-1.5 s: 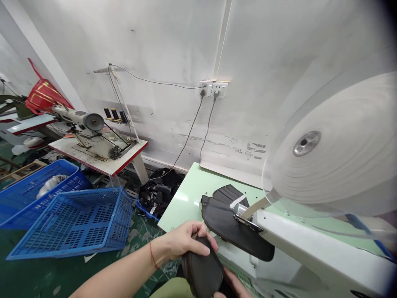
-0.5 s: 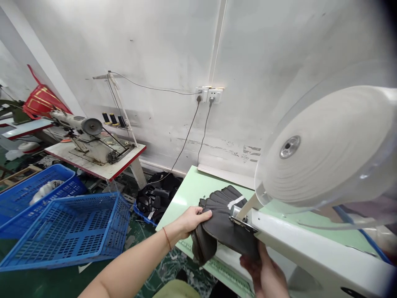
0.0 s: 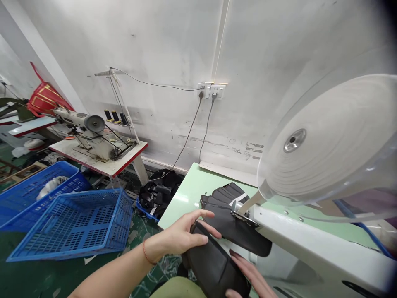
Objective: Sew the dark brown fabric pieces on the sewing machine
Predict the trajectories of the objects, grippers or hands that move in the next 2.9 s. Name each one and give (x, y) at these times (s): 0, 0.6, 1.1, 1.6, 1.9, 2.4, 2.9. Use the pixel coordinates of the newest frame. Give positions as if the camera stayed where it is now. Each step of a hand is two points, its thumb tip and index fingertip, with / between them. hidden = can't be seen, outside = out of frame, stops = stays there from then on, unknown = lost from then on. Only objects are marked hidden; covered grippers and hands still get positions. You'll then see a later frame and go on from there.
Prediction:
dark brown fabric piece: (215, 265) (234, 234) (235, 225) hidden hidden hidden hidden
dark brown fabric piece: hidden hidden (209, 268) (235, 244) (232, 233) (232, 226) (224, 215)
dark brown fabric piece: hidden hidden hidden hidden hidden (207, 247) (238, 246)
left hand: (214, 243)/(215, 218) (218, 218)/(216, 217) (218, 259)/(207, 241) (218, 223)/(216, 219) (217, 218)/(215, 215) (217, 233)/(213, 233) (219, 224)/(213, 218)

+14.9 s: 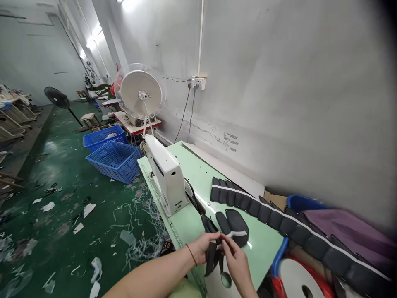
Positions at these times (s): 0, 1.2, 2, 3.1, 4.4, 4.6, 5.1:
short chain of dark fabric pieces on white tape: (222, 236) (230, 256) (232, 252) (238, 243) (191, 168) hidden hidden
long chain of dark fabric pieces on white tape: (288, 225) (288, 225) (288, 225) (288, 225) (267, 208) (277, 221) (334, 265)
left hand: (220, 229)/(223, 242) (231, 245)/(228, 236) (235, 242)/(232, 231) (243, 243)/(240, 230) (200, 199)/(203, 205) unknown
right hand: (222, 241)/(218, 235) (237, 230)/(236, 231) (230, 233)/(230, 225) (238, 234)/(240, 230) (225, 195)/(224, 191) (227, 214)/(225, 205) (268, 234)/(254, 225)

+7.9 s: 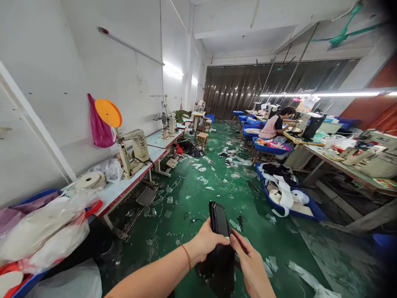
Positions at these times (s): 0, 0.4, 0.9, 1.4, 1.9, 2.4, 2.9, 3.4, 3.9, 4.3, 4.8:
long chain of dark fabric pieces on white tape: (220, 244) (229, 187) (230, 163) (239, 146) (238, 135) (239, 128) (240, 123) (235, 118) (232, 114) (230, 112) (231, 110)
left hand: (231, 245)/(224, 227) (239, 188)/(233, 181) (235, 160)/(235, 162) (242, 142)/(240, 142) (240, 133)/(240, 134) (241, 126)/(240, 128) (241, 121)/(240, 123) (237, 115)/(235, 116) (233, 113)/(232, 115) (231, 111)/(230, 112) (231, 108)/(230, 109)
right hand: (231, 232)/(228, 230) (235, 185)/(235, 191) (238, 157)/(237, 162) (244, 143)/(242, 148) (241, 131)/(240, 135) (243, 125)/(241, 129) (241, 121)/(240, 124) (238, 117)/(236, 121) unknown

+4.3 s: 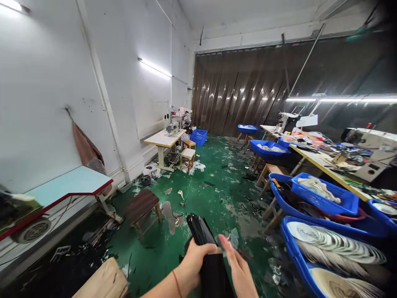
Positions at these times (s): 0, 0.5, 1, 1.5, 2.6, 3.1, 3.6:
long chain of dark fabric pieces on white tape: (209, 257) (223, 173) (231, 155) (246, 145) (263, 133) (277, 132) (288, 130)
left hand: (219, 246)/(212, 239) (224, 166)/(221, 168) (235, 150)/(232, 152) (249, 142)/(246, 144) (266, 130)/(264, 133) (280, 129)/(280, 132) (291, 127)/(292, 131)
right hand: (224, 243)/(216, 237) (233, 167)/(230, 176) (236, 150)/(233, 155) (249, 141)/(247, 145) (269, 132)/(267, 136) (282, 131)/(281, 134) (292, 128)/(294, 132)

